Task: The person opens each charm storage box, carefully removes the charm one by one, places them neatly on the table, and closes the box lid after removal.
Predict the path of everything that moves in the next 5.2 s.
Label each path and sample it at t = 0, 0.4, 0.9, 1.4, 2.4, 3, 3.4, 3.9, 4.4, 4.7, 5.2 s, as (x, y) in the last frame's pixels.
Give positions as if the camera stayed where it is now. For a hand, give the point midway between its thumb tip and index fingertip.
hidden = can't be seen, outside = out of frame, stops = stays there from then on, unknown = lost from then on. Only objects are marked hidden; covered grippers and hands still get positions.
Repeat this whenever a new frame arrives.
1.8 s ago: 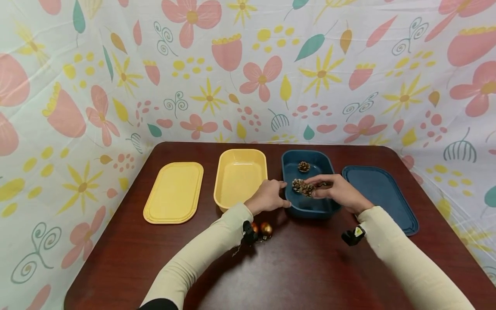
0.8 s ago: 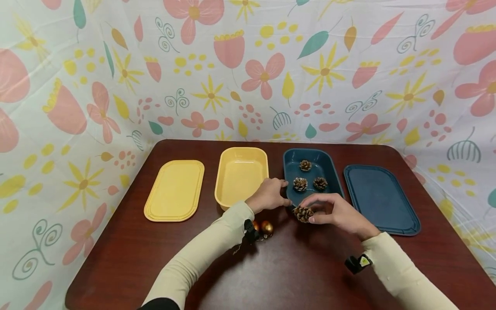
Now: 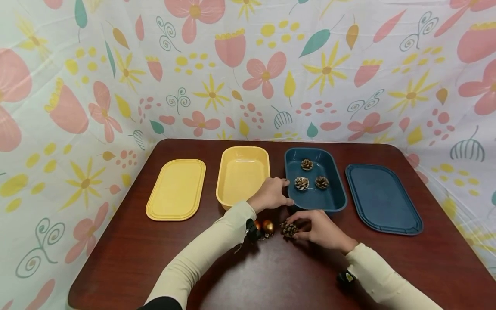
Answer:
right hand: (297, 231) (294, 231) (293, 231) (292, 230) (299, 225) (312, 188) (308, 176) (308, 179) stops

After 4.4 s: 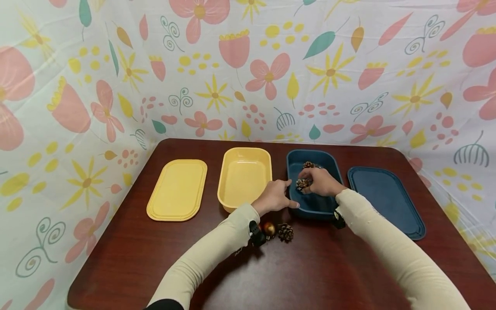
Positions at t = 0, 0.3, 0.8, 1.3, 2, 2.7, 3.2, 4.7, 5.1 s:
white-tipped pine cone: (303, 184) (303, 184) (302, 182) (306, 179) (315, 182) (316, 198) (311, 218) (302, 231) (302, 230)
right hand: (309, 185) (308, 185) (308, 182) (312, 179) (322, 182) (324, 198) (319, 219) (313, 233) (312, 232)

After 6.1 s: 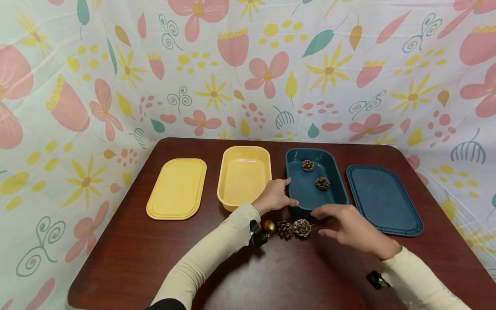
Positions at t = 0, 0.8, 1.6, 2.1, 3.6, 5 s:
brown pine cone: (307, 165) (307, 165) (307, 165) (306, 166) (305, 161) (326, 209)
right hand: (322, 223) (318, 163) (316, 159) (313, 166) (310, 163) (335, 212)

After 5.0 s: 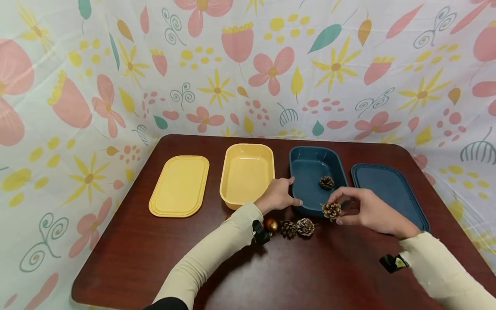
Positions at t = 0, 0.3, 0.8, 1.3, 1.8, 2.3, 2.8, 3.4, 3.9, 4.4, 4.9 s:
brown pine cone: (332, 210) (327, 223) (325, 227) stops
right hand: (340, 213) (335, 225) (334, 229) (333, 231) (334, 232) (336, 231) (334, 230) (341, 227) (337, 184) (325, 162) (325, 169)

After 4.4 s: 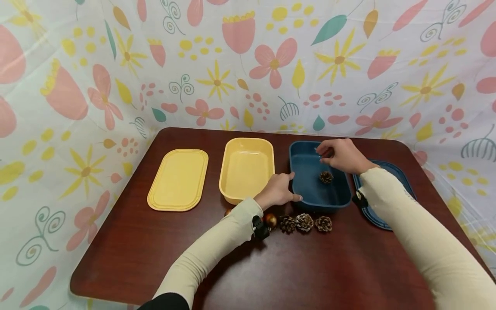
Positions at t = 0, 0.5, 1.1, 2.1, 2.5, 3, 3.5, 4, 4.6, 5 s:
brown pine cone: (325, 177) (325, 177) (324, 173) (323, 163) (323, 160) (325, 166) (339, 173) (351, 197) (348, 217) (346, 225)
right hand: (326, 158) (326, 165) (329, 174) (326, 170) (323, 164) (329, 167) (348, 170) (353, 197) (356, 217) (356, 226)

